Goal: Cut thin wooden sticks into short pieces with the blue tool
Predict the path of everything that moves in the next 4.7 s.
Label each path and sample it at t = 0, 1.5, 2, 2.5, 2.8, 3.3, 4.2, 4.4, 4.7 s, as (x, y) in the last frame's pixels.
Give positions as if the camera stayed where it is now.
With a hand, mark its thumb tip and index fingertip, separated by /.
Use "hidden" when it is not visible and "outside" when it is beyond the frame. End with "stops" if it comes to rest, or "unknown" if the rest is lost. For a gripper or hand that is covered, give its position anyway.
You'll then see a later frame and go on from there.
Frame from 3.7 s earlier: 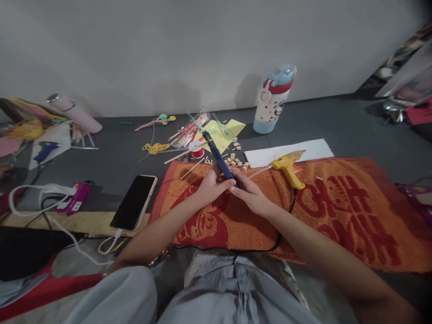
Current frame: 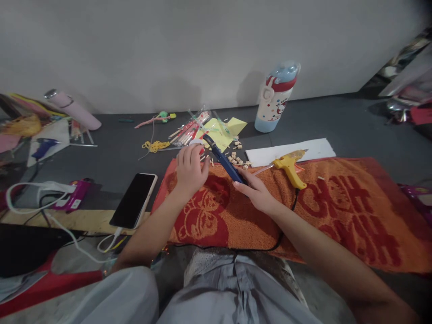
left hand: (207, 158)/(205, 154) (235, 174)/(228, 163) (204, 159)/(203, 159) (209, 153)/(206, 158) (210, 154)/(207, 153) (211, 154)/(205, 158) (208, 154)/(202, 161) stops
right hand: (233, 183)/(229, 168) (232, 182)/(225, 171) (230, 189)/(228, 169) (230, 193)/(227, 171) (231, 194)/(226, 173) (228, 193)/(229, 168) (230, 194)/(226, 172) (230, 196)/(229, 168) (234, 195)/(229, 169)

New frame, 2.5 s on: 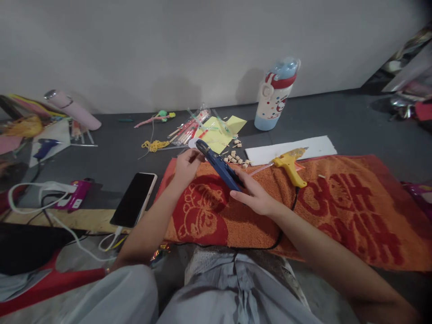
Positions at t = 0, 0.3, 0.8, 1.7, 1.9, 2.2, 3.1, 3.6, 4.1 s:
right hand: (229, 192)/(225, 170) (229, 193)/(225, 172) (227, 192)/(227, 167) (229, 193)/(225, 171) (228, 195)/(228, 167) (232, 194)/(227, 168) (235, 199)/(230, 166) (233, 194)/(230, 165) (233, 188)/(229, 165)

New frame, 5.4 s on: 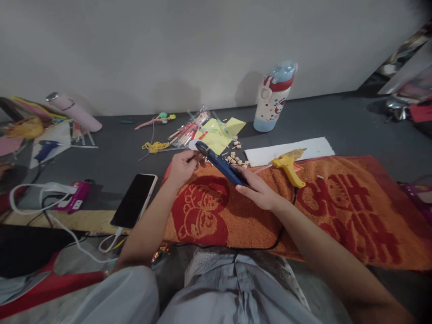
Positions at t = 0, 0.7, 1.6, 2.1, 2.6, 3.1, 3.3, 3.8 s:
blue cutting pliers: (219, 163) (228, 155) (217, 158) (217, 159) (219, 159) (220, 161) (219, 163) (217, 164)
left hand: (204, 155)/(203, 164) (212, 162)/(207, 161) (236, 178)/(228, 171) (235, 177)/(228, 171) (231, 172)/(230, 171) (199, 154)/(198, 152) (201, 155)/(204, 156) (204, 154)/(205, 152)
right hand: (235, 187)/(229, 166) (238, 178)/(233, 163) (230, 186)/(222, 171) (230, 186)/(222, 172) (231, 182)/(223, 169) (231, 186)/(228, 165) (229, 189)/(226, 168) (230, 192)/(225, 168)

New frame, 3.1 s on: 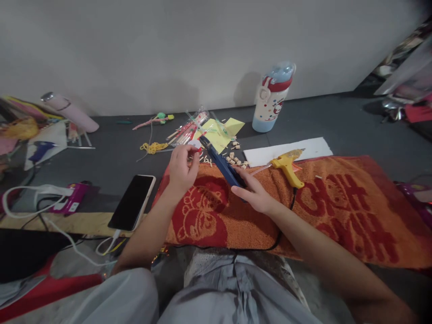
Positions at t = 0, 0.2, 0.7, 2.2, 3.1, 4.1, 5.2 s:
left hand: (197, 154)/(197, 153) (200, 156)/(203, 157) (203, 155)/(204, 152) (203, 154)/(204, 159) (203, 154)/(204, 158) (202, 154)/(202, 163) (220, 170)/(217, 177)

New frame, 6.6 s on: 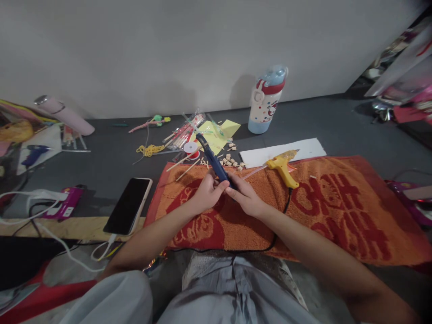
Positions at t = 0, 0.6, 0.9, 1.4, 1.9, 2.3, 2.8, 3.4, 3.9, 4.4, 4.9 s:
blue cutting pliers: (214, 160) (214, 161) (214, 161) (216, 161) (215, 164) (211, 168) (210, 172) (212, 169) stops
left hand: (230, 180)/(225, 174) (229, 177)/(225, 173) (229, 177)/(224, 173) (229, 178)/(225, 171) (196, 154)/(196, 150) (198, 157)/(198, 160) (193, 165)/(196, 160) (197, 160)/(194, 159) stops
right hand: (226, 188)/(218, 174) (224, 186)/(217, 173) (222, 188)/(218, 174) (224, 189)/(219, 172) (225, 193)/(225, 169) (224, 199)/(222, 173) (226, 205)/(219, 178) (225, 201)/(221, 172) (225, 196)/(225, 168) stops

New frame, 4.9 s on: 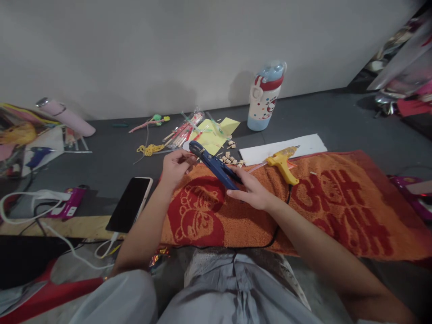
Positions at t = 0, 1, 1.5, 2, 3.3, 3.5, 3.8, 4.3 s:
left hand: (196, 157)/(193, 160) (206, 162)/(198, 167) (228, 178)/(226, 172) (229, 179)/(225, 173) (192, 161)/(196, 163) (194, 161)/(198, 160) (195, 160)/(199, 160) (198, 157)/(200, 163)
right hand: (226, 192)/(223, 168) (226, 183)/(223, 168) (224, 188)/(218, 170) (223, 188)/(217, 171) (222, 190)/(219, 172) (222, 190)/(218, 173) (222, 191)/(218, 174) (225, 193)/(221, 167)

